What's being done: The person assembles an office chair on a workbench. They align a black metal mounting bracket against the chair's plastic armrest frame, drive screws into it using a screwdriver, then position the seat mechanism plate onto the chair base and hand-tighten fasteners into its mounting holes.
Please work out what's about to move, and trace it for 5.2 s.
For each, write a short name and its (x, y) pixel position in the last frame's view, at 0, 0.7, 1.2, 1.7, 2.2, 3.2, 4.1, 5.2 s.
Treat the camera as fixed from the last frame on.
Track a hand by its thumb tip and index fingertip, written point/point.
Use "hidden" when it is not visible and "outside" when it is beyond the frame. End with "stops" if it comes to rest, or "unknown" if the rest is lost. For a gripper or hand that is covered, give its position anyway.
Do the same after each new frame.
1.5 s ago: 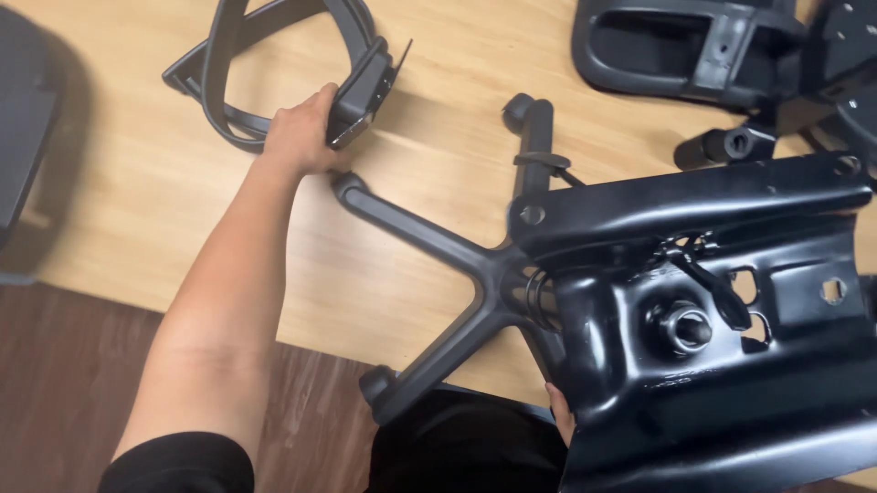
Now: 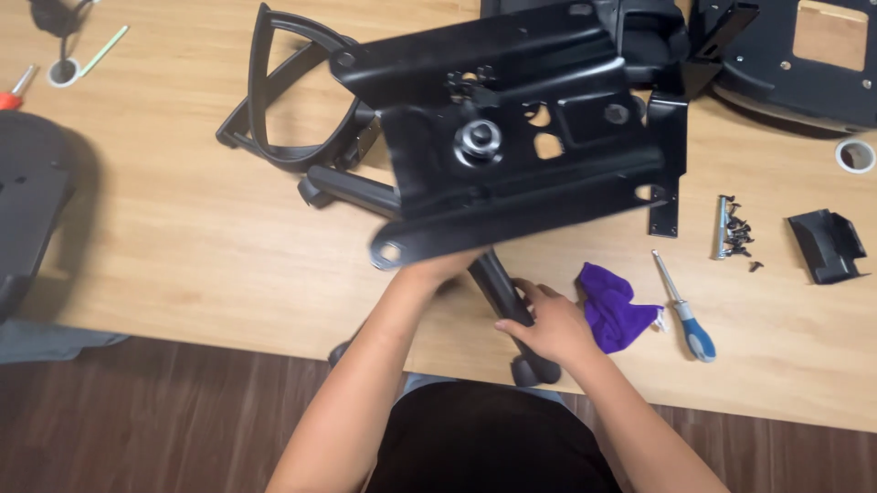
black chair base with seat mechanism plate: (480, 171) (542, 161) (604, 183) (711, 125) stops
black cylindrical tension knob: (621, 106) (621, 106) (621, 106) (621, 106) (621, 106) (608, 77) (651, 106) (664, 218)
long silver bolt: (721, 227) (721, 227) (721, 227) (721, 227) (733, 204) (707, 90) (744, 67) (668, 275)
left hand: (483, 232)/(489, 217) (555, 186)/(552, 172) (558, 235)/(514, 209) (627, 272)/(623, 259) (625, 195)/(623, 185) (622, 92)/(604, 44) (682, 91)/(659, 70) (716, 231)/(698, 178)
right hand: (495, 327)/(514, 279) (543, 322)/(553, 273) (586, 264)/(593, 237) (615, 271)/(610, 261) (719, 227)/(735, 229) (719, 88)/(721, 94) (756, 45)/(741, 51) (695, 195)/(652, 206)

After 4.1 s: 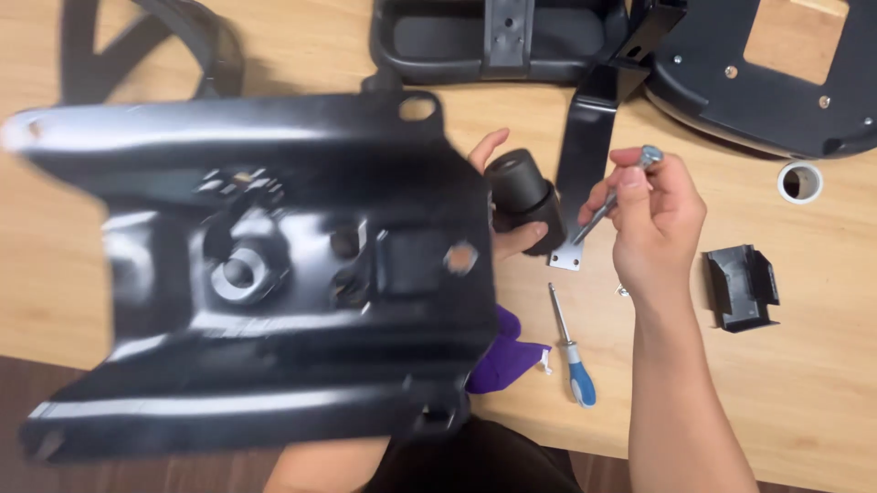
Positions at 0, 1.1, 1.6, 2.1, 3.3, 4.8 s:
black cylindrical tension knob: (523, 200) (517, 352) (507, 375) (524, 439) (507, 373) hidden
long silver bolt: (614, 196) (507, 442) (485, 457) hidden (774, 410) outside
left hand: (538, 211)/(520, 168) (526, 442)/(509, 376) outside/(488, 419) outside/(532, 474) (548, 444)/(542, 403) (556, 362)/(530, 332)
right hand: (634, 166)/(620, 164) (551, 335)/(504, 337) (535, 349)/(491, 356) (524, 386)/(489, 385) (872, 412)/(853, 365) (575, 492)/outside

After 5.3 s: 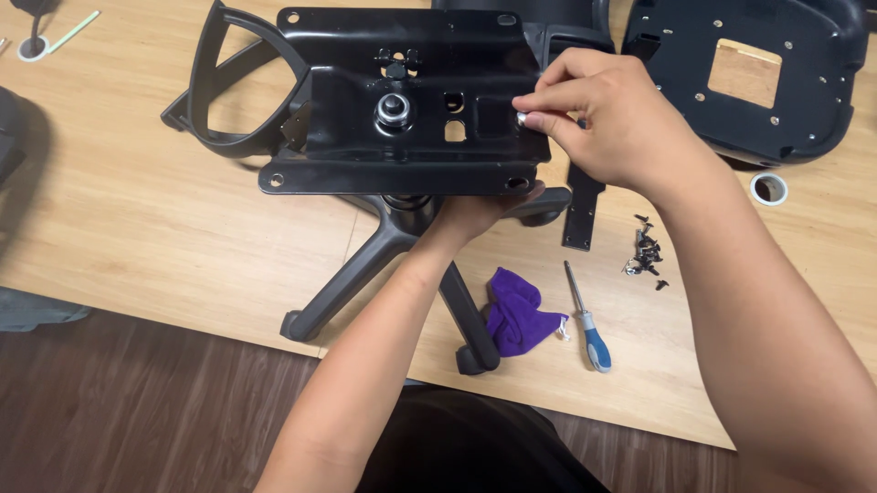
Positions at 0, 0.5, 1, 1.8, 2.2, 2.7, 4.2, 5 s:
long silver bolt: (522, 119) (516, 122) (516, 121) (520, 121) (522, 125) (520, 123) (515, 124) (515, 139)
left hand: (540, 189)/(527, 164) (538, 191)/(525, 166) (533, 192)/(524, 175) (532, 188)/(525, 167) (540, 201)/(530, 172) (528, 196)/(519, 170) (519, 194)/(509, 171) (509, 244)/(482, 231)
right hand: (528, 121)/(517, 104) (521, 124)/(519, 108) (518, 123)/(522, 114) (524, 123)/(526, 113) (527, 126)/(526, 116) (525, 126)/(525, 114) (522, 125)/(519, 115) (536, 192)/(488, 189)

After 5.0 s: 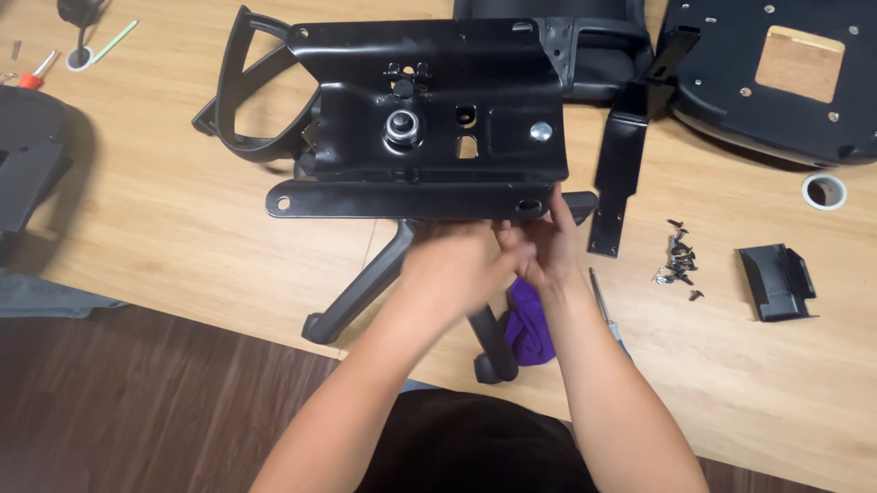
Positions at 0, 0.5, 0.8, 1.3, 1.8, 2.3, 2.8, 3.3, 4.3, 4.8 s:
black chair base with seat mechanism plate: (414, 155) (429, 150) (439, 149) (441, 146) (423, 146) (420, 147) (420, 149) (423, 149) (419, 151) (415, 150)
long silver bolt: (540, 131) (558, 138) (565, 142) (552, 135) (532, 143) hidden hidden hidden hidden hidden
left hand: (525, 249)/(497, 235) (586, 228)/(556, 130) (589, 232)/(570, 134) (581, 159)/(566, 134) (557, 144)/(561, 127) (554, 135)/(559, 125) (557, 133)/(554, 121) (560, 140)/(555, 125) (556, 141)/(555, 127) (551, 142)/(548, 130)
right hand: (563, 187)/(511, 185) (576, 182)/(525, 163) (573, 188)/(527, 166) (558, 203)/(533, 182) (555, 212)/(526, 188) (537, 205)/(518, 182) (532, 203)/(517, 183) (556, 172)/(514, 145) (553, 172)/(504, 173) (554, 177)/(518, 156)

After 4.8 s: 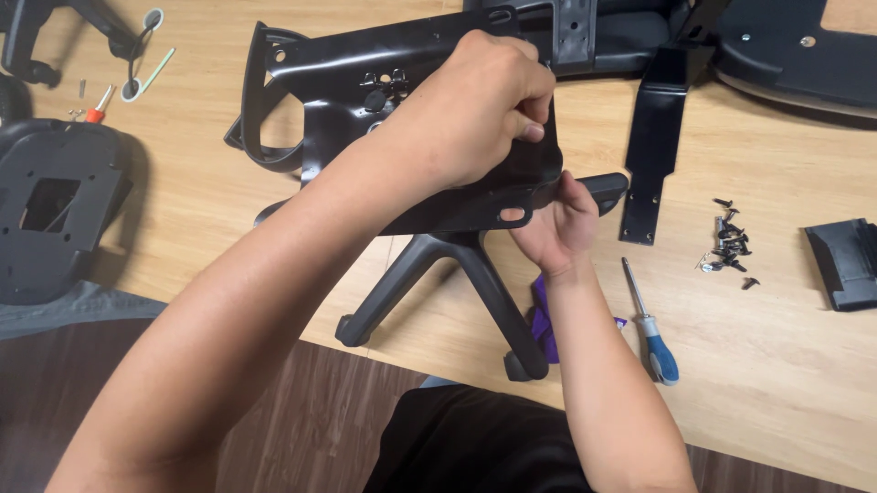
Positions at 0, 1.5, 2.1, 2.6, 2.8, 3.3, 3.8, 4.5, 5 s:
left hand: (536, 130)/(529, 118) (535, 134)/(527, 125) (536, 127)/(532, 127) (535, 133)/(531, 130) (538, 145)/(528, 136) (536, 143)/(530, 134) (530, 145)/(527, 139) (518, 155)/(520, 147) (524, 148)/(527, 140)
right hand: (568, 162)/(526, 143) (567, 157)/(516, 152) (552, 179)/(515, 172) (532, 173)/(498, 181) (572, 161)/(519, 156) (556, 202)/(528, 172) (561, 199)/(523, 180) (549, 168)/(494, 171) (552, 189)/(515, 155)

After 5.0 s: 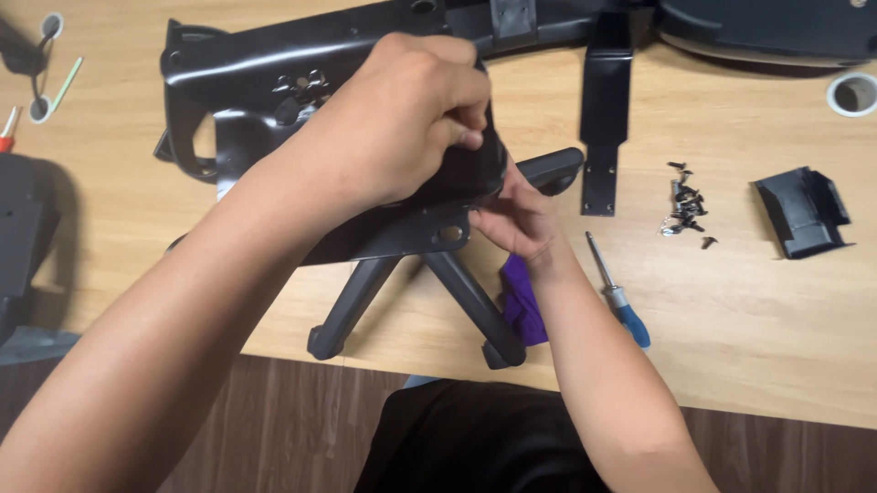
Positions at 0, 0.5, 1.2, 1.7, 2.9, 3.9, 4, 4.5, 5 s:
left hand: (467, 131)/(469, 123) (474, 131)/(472, 122) (472, 132)/(470, 123) (468, 136)/(469, 124) (464, 139)/(468, 129) (469, 136)/(467, 125) (473, 136)/(471, 124) (471, 143)/(472, 133) (472, 150)/(474, 142)
right hand: (510, 166)/(470, 132) (503, 170)/(466, 181) (501, 155)/(456, 169) (485, 158)/(446, 171) (517, 149)/(458, 145) (495, 161)/(451, 155) (479, 144)/(427, 164) (484, 173)/(454, 191) (478, 167)/(437, 187)

